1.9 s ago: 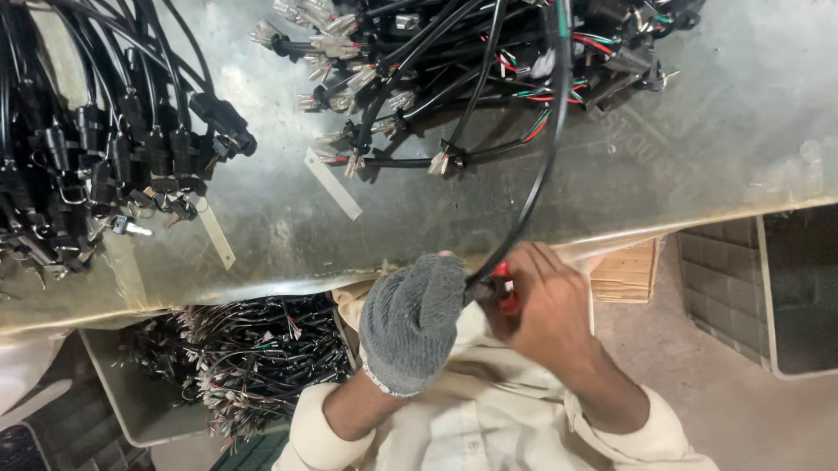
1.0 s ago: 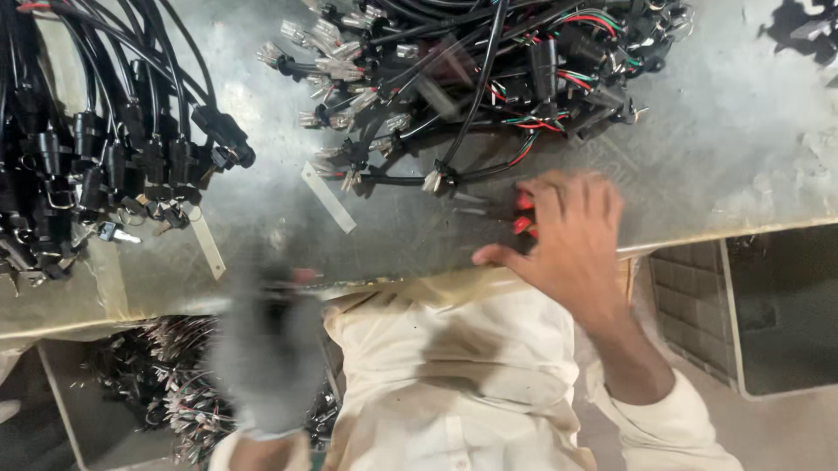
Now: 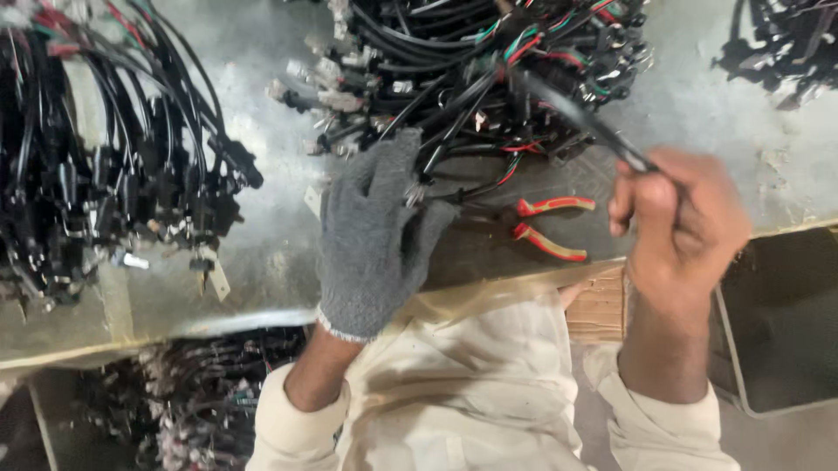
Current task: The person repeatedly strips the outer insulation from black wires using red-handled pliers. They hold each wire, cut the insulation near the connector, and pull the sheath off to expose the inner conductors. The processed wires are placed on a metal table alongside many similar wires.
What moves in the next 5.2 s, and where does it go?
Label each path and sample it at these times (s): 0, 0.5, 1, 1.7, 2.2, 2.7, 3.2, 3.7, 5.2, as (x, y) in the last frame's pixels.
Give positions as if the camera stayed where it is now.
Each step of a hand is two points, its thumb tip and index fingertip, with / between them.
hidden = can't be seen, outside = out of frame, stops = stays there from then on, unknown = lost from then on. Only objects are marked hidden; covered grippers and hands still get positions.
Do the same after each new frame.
black cable with key switch: (602, 133) (607, 157) (528, 196) (460, 327) (529, 348) (546, 371) (458, 260) (357, 302) (374, 257)
left hand: (447, 213)/(406, 136) (473, 178)/(490, 77) (485, 228)/(481, 226) (443, 270)/(467, 283) (544, 381)/(545, 361) (533, 374)/(527, 351) (442, 332)/(466, 338) (457, 318)/(442, 287) (485, 329)/(488, 313)
right hand: (658, 172)/(654, 159) (658, 168)/(643, 170) (604, 192)/(600, 188) (480, 347)/(490, 334) (571, 371)/(534, 367) outside/(696, 451) (502, 282)/(469, 273) (482, 307)/(479, 275) (482, 327)/(466, 298)

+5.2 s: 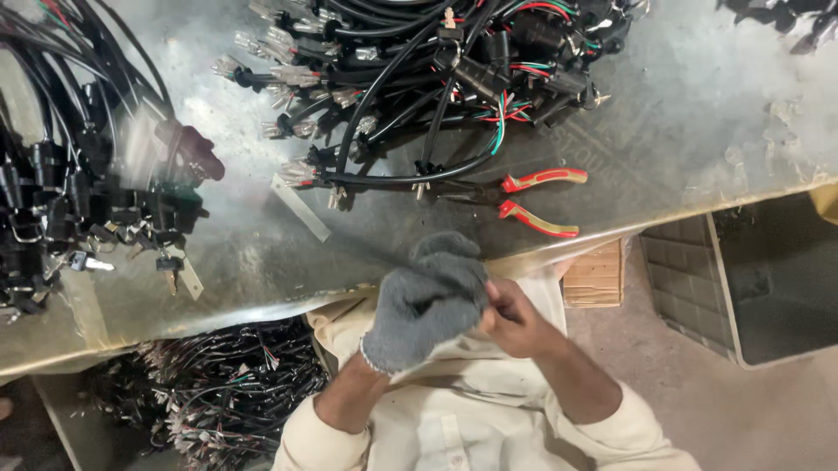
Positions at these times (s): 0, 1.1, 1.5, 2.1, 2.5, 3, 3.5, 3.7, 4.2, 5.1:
red-handled pliers: (511, 199) (524, 307) (488, 275) (488, 283) (496, 293) (501, 302) (555, 171) (575, 153) stops
black cable with key switch: (360, 249) (488, 190) (536, 205) (508, 186) (530, 197) (546, 234) (199, 225) (26, 154) hidden hidden
black cable with key switch: (465, 169) (465, 169) (465, 169) (465, 169) (465, 169) (465, 169) (465, 169) (465, 169) (563, 179) (436, 290)
left hand: (480, 318)/(482, 301) (433, 295)/(456, 264) (432, 304)/(441, 254) (477, 321)/(437, 260) (442, 311)/(440, 272) (466, 337)/(471, 272) (271, 276)/(208, 218) (200, 269)/(108, 233) (495, 315)/(484, 255) (432, 301)/(459, 260)
right hand: (478, 311)/(460, 282) (478, 319)/(487, 311) (478, 276)/(483, 255) (471, 286)/(478, 258) (486, 289)/(492, 263) (476, 298)/(485, 265) (498, 204)/(552, 142) (451, 222)/(447, 184) (561, 266)/(544, 242) (469, 315)/(459, 303)

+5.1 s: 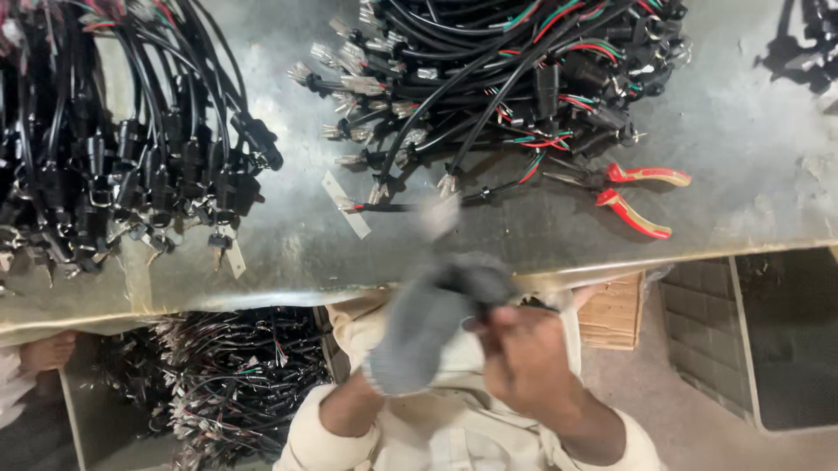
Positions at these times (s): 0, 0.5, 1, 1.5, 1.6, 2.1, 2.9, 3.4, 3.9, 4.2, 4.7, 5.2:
red-handled pliers: (610, 186) (610, 186) (610, 186) (610, 186) (610, 186) (610, 186) (610, 186) (610, 186) (629, 249) (516, 289) (506, 300) (508, 311)
black cable with key switch: (474, 294) (614, 388) (467, 217) (374, 314) (365, 310) (366, 263) (382, 339) (430, 189) (487, 201) (546, 222) (524, 206) (528, 212)
left hand: (465, 307)/(492, 272) (582, 436)/(580, 424) (426, 266)/(463, 251) (468, 322)/(450, 283) (466, 315)/(434, 275) (473, 312)/(443, 263) (474, 382)/(485, 346) (469, 281)/(477, 246) (470, 319)/(488, 291) (461, 326)/(469, 273) (481, 345)/(450, 266) (446, 326)/(452, 284)
right hand: (492, 329)/(484, 316) outside/(755, 383) (583, 245)/(521, 195) (477, 302)/(473, 273) (479, 300)/(475, 272) (490, 318)/(478, 280) (492, 374)/(472, 343) (475, 322)/(500, 266) (657, 243)/(624, 231) (511, 294)/(504, 269) (496, 301)/(494, 277) (494, 309)/(511, 293)

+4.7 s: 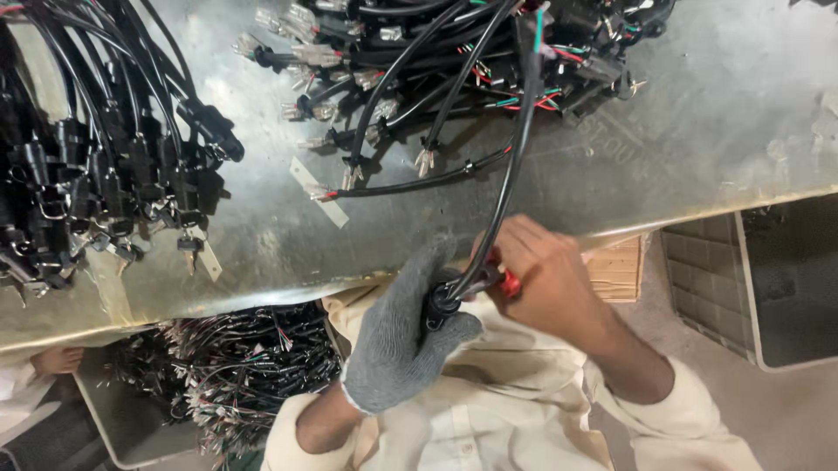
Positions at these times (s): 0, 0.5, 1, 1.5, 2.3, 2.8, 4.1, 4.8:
red-handled pliers: (500, 277) (503, 288) (491, 294) (495, 266) (580, 203) (644, 156) stops
black cable with key switch: (511, 177) (519, 180) (512, 185) (531, 168) hidden hidden hidden hidden
black cable with key switch: (452, 174) (452, 174) (452, 174) (452, 174) (679, 118) (425, 279) (357, 254) (330, 316)
left hand: (475, 328)/(436, 248) (440, 306)/(442, 264) (469, 332)/(451, 258) (462, 291)/(443, 251) (445, 258)/(426, 195) (425, 257)/(440, 265) (446, 275)/(429, 255) (460, 295)/(448, 272)
right hand: (490, 277)/(486, 253) (490, 284)/(506, 267) (468, 284)/(487, 267) (484, 266)/(504, 252) (590, 164)/(591, 174) (468, 372)/(446, 232) (470, 291)/(477, 253) (497, 276)/(478, 244)

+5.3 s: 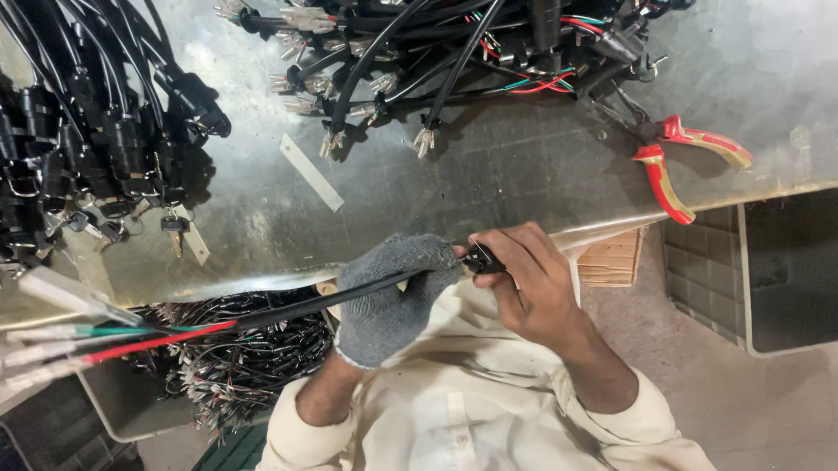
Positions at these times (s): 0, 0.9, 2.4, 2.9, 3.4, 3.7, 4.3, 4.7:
red-handled pliers: (659, 141) (659, 141) (659, 141) (662, 138) (591, 257) (514, 257) (508, 259) (514, 266)
black cable with key switch: (327, 301) (344, 263) (476, 140) (440, 126) (544, 181) (567, 207) (518, 163) (552, 156)
left hand: (456, 273)/(447, 257) (455, 283)/(448, 254) (491, 255)/(505, 241) (435, 242)/(447, 228) (463, 271)/(494, 241) (463, 277)/(483, 231) (487, 289)/(458, 234) (459, 281)/(464, 238)
right hand: (478, 270)/(481, 236) (489, 273)/(475, 239) (491, 264)/(471, 236) (598, 162)/(686, 109) (550, 256)/(537, 243) (496, 248)/(510, 226) (494, 264)/(509, 234) (498, 268)/(518, 253)

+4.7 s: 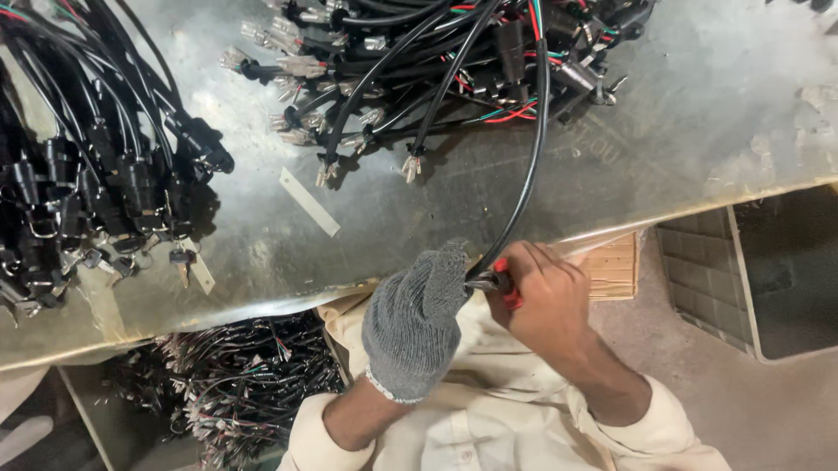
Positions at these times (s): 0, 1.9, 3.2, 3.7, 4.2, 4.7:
red-handled pliers: (503, 281) (527, 200) stops
black cable with key switch: (530, 177) (235, 101) stops
black cable with key switch: hidden hidden (435, 290) (585, 395) (372, 231) (366, 303)
left hand: (452, 298)/(453, 256) (467, 273)/(456, 218) (462, 307)/(476, 304) (599, 414)/(584, 384) (455, 262)/(446, 235) (468, 297)/(447, 274)
right hand: (490, 284)/(507, 268) outside (513, 311)/(517, 276) outside/(796, 458) (469, 280)/(464, 245) (494, 287)/(479, 252)

